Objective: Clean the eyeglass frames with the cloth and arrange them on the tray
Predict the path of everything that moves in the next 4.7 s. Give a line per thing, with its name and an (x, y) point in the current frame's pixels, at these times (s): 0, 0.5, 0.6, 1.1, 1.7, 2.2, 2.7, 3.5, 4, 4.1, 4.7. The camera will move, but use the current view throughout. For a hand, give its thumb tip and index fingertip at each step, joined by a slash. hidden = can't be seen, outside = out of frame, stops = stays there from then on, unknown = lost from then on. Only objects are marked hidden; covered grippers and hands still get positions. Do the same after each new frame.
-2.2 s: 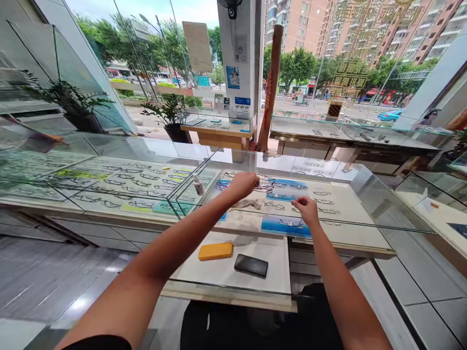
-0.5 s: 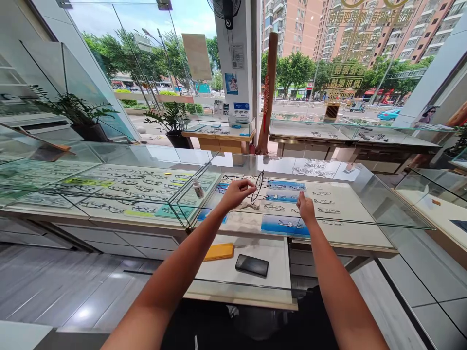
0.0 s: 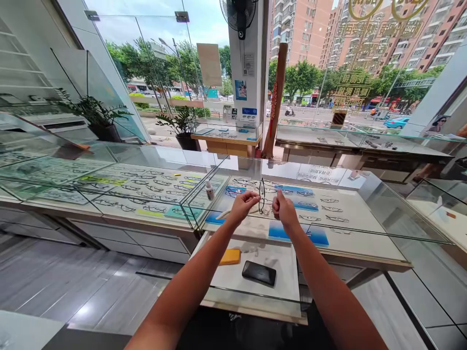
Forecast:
black thin-framed eyeglasses: (261, 195) (263, 194) (264, 193) (266, 194) (266, 196) (256, 189) (262, 189) (266, 189) (269, 192) (268, 192) (275, 192)
left hand: (261, 197)/(259, 199) (264, 196)/(261, 198) (264, 196)/(260, 198) (267, 197)/(264, 198) (268, 197)/(264, 199) (254, 186)/(252, 188) (260, 190)/(260, 192) (264, 193)/(264, 194) (266, 196)/(265, 197) (266, 196)/(266, 197) (215, 187)/(201, 178)
right hand: (279, 186)/(277, 207) (272, 195)/(274, 207) (270, 197)/(271, 202) (269, 197)/(269, 201) (269, 197)/(269, 201) (280, 194)/(280, 201) (264, 203)/(262, 192) (279, 196)/(285, 183) (265, 199)/(265, 194) (265, 199)/(264, 196) (271, 196)/(268, 195)

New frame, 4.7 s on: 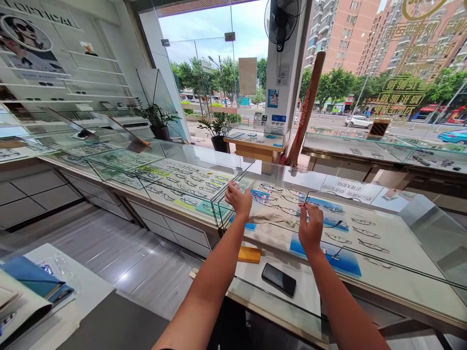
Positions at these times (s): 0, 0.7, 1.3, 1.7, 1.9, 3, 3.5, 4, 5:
black thin-framed eyeglasses: (306, 204) (316, 199) (299, 202) (299, 202) (301, 203) (311, 202) stops
small spray bottle with white cap: (233, 191) (274, 197) (284, 205) (285, 205) (286, 205) (236, 191) (239, 191) stops
beige cleaning cloth: (271, 215) (271, 215) (271, 215) (271, 215) (271, 215) (271, 215) (271, 215) (271, 215) (288, 214)
left hand: (245, 190)/(234, 180) (270, 184)/(275, 191) (287, 196)/(286, 213) (287, 196)/(285, 212) (288, 197)/(286, 213) (241, 193)/(236, 187) (245, 193)/(236, 187) (283, 220)/(281, 212) (284, 208)/(280, 210)

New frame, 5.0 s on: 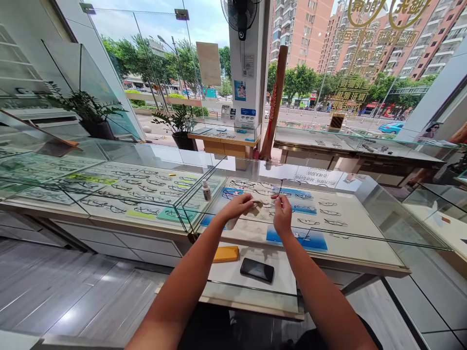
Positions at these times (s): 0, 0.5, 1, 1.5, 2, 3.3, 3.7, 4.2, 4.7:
beige cleaning cloth: (250, 209) (248, 212) (254, 207) (257, 210) (253, 209) (258, 210) (261, 207) (256, 208) (254, 209)
left hand: (254, 203)/(251, 206) (256, 198)/(256, 195) (259, 200)/(259, 198) (258, 199)/(256, 191) (260, 198)/(255, 185) (260, 204)/(262, 196) (259, 199)/(258, 196) (253, 187)/(249, 189) (264, 199)/(260, 191)

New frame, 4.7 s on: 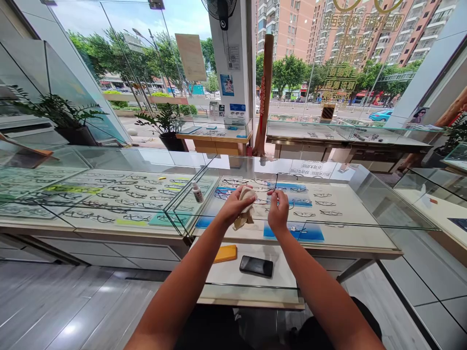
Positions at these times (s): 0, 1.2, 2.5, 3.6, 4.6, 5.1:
black thin-framed eyeglasses: (275, 189) (264, 191) (256, 192) (252, 191) stops
beige cleaning cloth: (245, 209) (247, 198) (251, 196) (261, 191) (251, 191) (249, 193)
left hand: (257, 197)/(252, 189) (248, 193)/(246, 190) (252, 189)/(253, 202) (253, 197)/(254, 190) (245, 189)/(241, 187) (247, 189)/(241, 190)
right hand: (276, 193)/(268, 196) (265, 197)/(259, 201) (257, 200)/(252, 207) stops

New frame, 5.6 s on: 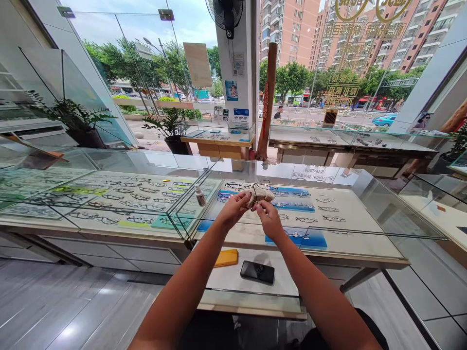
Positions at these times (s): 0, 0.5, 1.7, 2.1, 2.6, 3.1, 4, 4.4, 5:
black thin-framed eyeglasses: (255, 194) (253, 195) (252, 194) (253, 193) (252, 195) (253, 193) (262, 192) stops
beige cleaning cloth: (259, 195) (260, 194) (259, 194) (257, 194) (256, 193) (260, 193) (253, 195) (254, 193) (251, 205)
right hand: (257, 205)/(253, 212) (256, 206)/(252, 212) (255, 207)/(250, 212) (255, 207)/(251, 215) (254, 208)/(251, 216) (258, 204)/(252, 212) (263, 201)/(257, 206) (265, 199)/(260, 204) (265, 198)/(258, 203)

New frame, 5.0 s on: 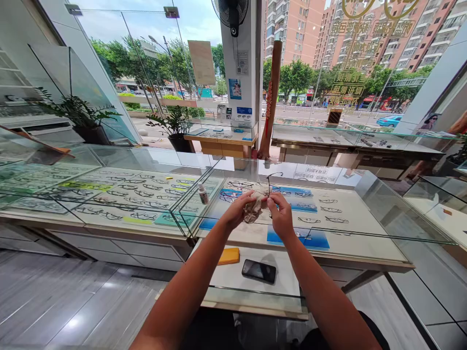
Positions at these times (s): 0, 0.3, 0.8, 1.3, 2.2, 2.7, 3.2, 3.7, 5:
beige cleaning cloth: (255, 204) (254, 206) (250, 204) (248, 214) (251, 209) (260, 206) (258, 216) (261, 219) (267, 209)
left hand: (259, 198)/(261, 196) (259, 198)/(257, 198) (255, 193)/(253, 187) (259, 196)/(255, 191) (253, 189)/(250, 191) (265, 206)/(259, 203) (268, 206)/(252, 209) (267, 207)/(255, 217) (267, 205)/(269, 205)

